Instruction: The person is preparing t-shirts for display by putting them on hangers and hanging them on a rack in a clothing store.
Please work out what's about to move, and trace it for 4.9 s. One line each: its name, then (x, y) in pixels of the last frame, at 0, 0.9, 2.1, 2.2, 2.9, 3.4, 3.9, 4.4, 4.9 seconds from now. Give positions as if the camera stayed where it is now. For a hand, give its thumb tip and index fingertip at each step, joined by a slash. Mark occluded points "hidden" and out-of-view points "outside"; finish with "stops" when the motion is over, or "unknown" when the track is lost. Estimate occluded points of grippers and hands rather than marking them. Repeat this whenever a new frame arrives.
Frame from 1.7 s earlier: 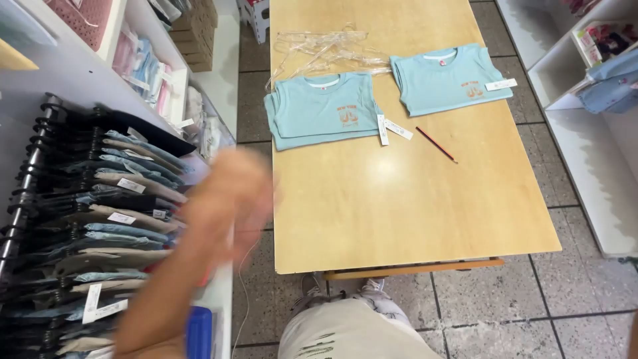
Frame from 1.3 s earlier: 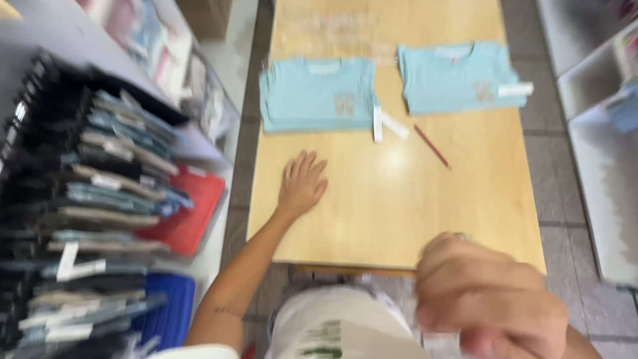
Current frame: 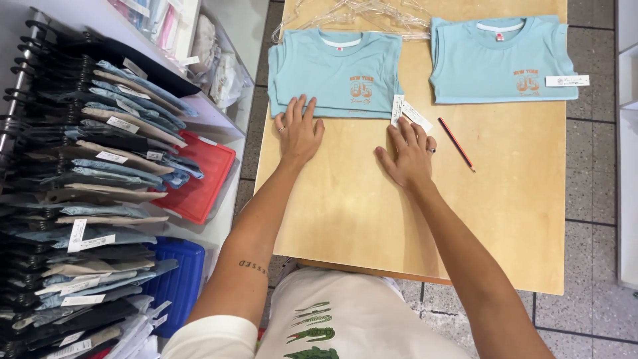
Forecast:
light blue sleeveless t-shirt: (337, 72) (334, 79) (336, 79) (335, 79) (332, 80) (327, 66) (367, 186) (367, 207) (367, 207)
left hand: (320, 122)/(316, 100) (317, 123)/(316, 120) (313, 121)/(312, 119) (313, 124)/(312, 120) (312, 126)/(312, 117) (295, 103)/(294, 97) (307, 223)/(309, 211) (303, 196)/(295, 179) (307, 198)/(298, 178)
right hand: (377, 149)/(390, 128) (423, 93)/(432, 97) (375, 135)/(381, 118) (375, 135)/(381, 118) (363, 116)/(364, 105) (372, 64)/(370, 65) (418, 226)/(411, 216) (500, 245)/(512, 230) (513, 245)/(516, 234)

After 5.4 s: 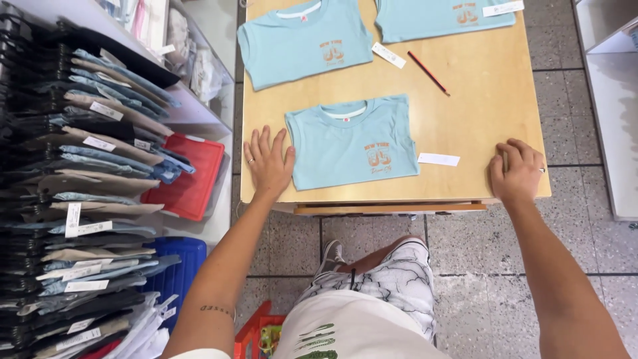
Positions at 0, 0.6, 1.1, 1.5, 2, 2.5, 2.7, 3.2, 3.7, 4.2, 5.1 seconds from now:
right hand: (499, 156)/(498, 146) (498, 156)/(497, 146) (497, 156)/(496, 146) (494, 157)/(497, 146) (493, 157)/(496, 146) (494, 157)/(497, 147) (493, 157)/(496, 146) (494, 156)/(497, 146) (485, 144)/(492, 140) (352, 13)/(349, 3) outside

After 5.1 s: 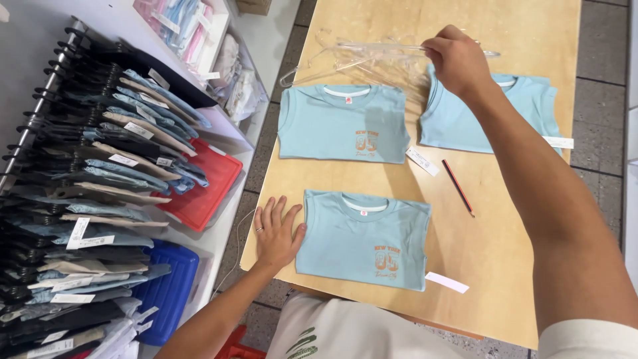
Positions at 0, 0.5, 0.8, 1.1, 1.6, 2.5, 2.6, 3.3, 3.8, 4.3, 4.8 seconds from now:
bunch of clear plastic hangers: (377, 62) (382, 72) (382, 66) (381, 63) (384, 64) (420, 28) (420, 28) (417, 26) (425, 30) stops
right hand: (429, 49)/(422, 47) (446, 60)/(440, 55) (434, 55)/(429, 52) (441, 40)/(432, 39) (415, 68)/(408, 72) (322, 36)/(312, 49) (324, 41)/(314, 52) (447, 15)/(438, 27) (454, 23)/(444, 29) (445, 40)/(432, 55) (469, 23)/(459, 31)

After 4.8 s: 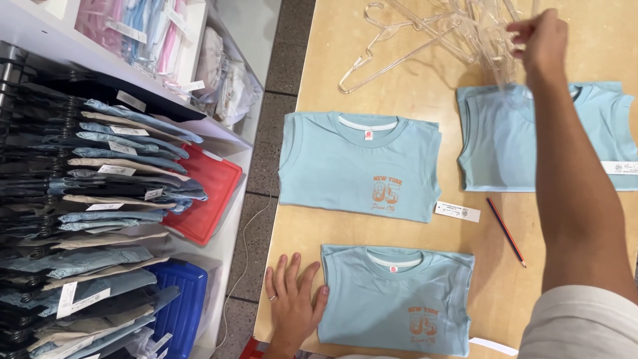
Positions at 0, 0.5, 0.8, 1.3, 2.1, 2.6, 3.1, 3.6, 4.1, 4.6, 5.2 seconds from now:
light blue sleeveless t-shirt: (396, 299) (396, 299) (396, 299) (396, 299) (396, 299) (399, 298) (399, 307) outside outside outside (367, 295)
clear plastic hanger: hidden outside (458, 31) (523, 174) (590, 326) (597, 354) outside outside outside outside (502, 302)
bunch of clear plastic hangers: (474, 36) (437, 12) stops
left hand: (324, 285)/(317, 264) (325, 283)/(317, 261) (327, 284)/(318, 262) (328, 286)/(319, 265) (383, 267)/(383, 250) (379, 270)/(378, 261) (386, 271)/(385, 265) outside outside outside (357, 293)/(349, 259)
right hand: (536, 24)/(520, 34) (488, 24)/(475, 22) (487, 45)/(459, 61) (519, 190)/(519, 201) (573, 323)/(546, 314) (577, 345)/(570, 357) (554, 348)/outside outside outside outside (512, 296)/(486, 305)

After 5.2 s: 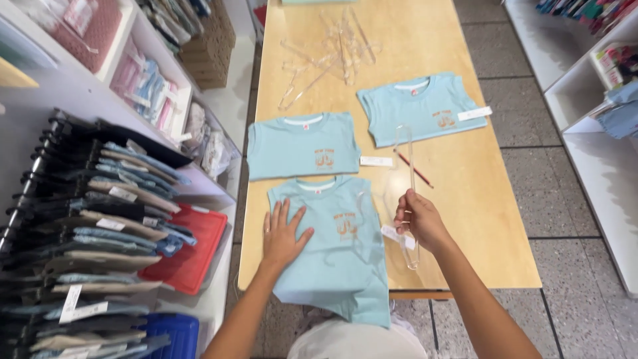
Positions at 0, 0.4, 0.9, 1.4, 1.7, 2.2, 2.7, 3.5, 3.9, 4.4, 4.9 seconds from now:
light blue sleeveless t-shirt: (329, 247) (325, 240) (325, 240) (325, 240) (325, 240) (327, 237) (326, 237) (322, 233) (318, 231) stops
clear plastic hanger: (407, 197) (384, 220) (392, 222) (446, 218) (444, 220) (436, 212) (440, 219) (399, 220) (408, 231) (449, 205) (446, 227)
left hand: (313, 228)/(304, 209) (359, 284)/(358, 279) (338, 317)/(337, 320) (335, 281)/(334, 283) (326, 204)/(321, 187) (317, 204)/(317, 205) (316, 206)/(315, 210) (319, 200)/(318, 199) (386, 243)/(387, 239) (374, 242)/(375, 246) (376, 249)/(374, 239)
right hand: (409, 189)/(400, 205) (392, 215)/(385, 231) (410, 216)/(413, 235) (449, 220)/(442, 236) (449, 225)/(439, 239) (441, 221)/(433, 238) (438, 235)/(454, 256) (417, 234)/(399, 241) (436, 236)/(409, 246) (458, 231)/(457, 235) (451, 255)/(452, 255)

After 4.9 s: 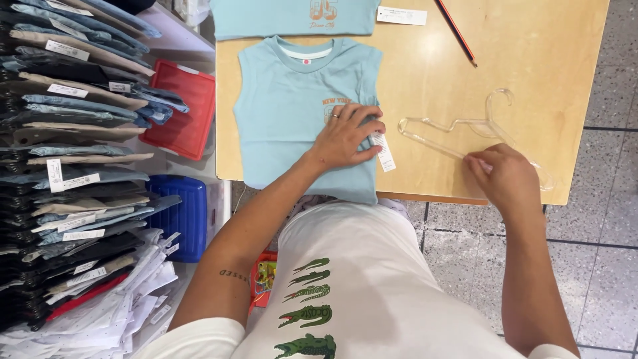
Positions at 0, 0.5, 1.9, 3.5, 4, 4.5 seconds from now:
clear plastic hanger: (478, 140) (463, 148) stops
red and black pencil: (456, 32) (446, 31) (405, 151) (375, 83) stops
right hand: (470, 160)/(471, 159) (467, 59)/(466, 62) (388, 161)/(387, 156) (465, 50)/(479, 35) (448, 101)/(455, 87) (466, 144)/(440, 138)

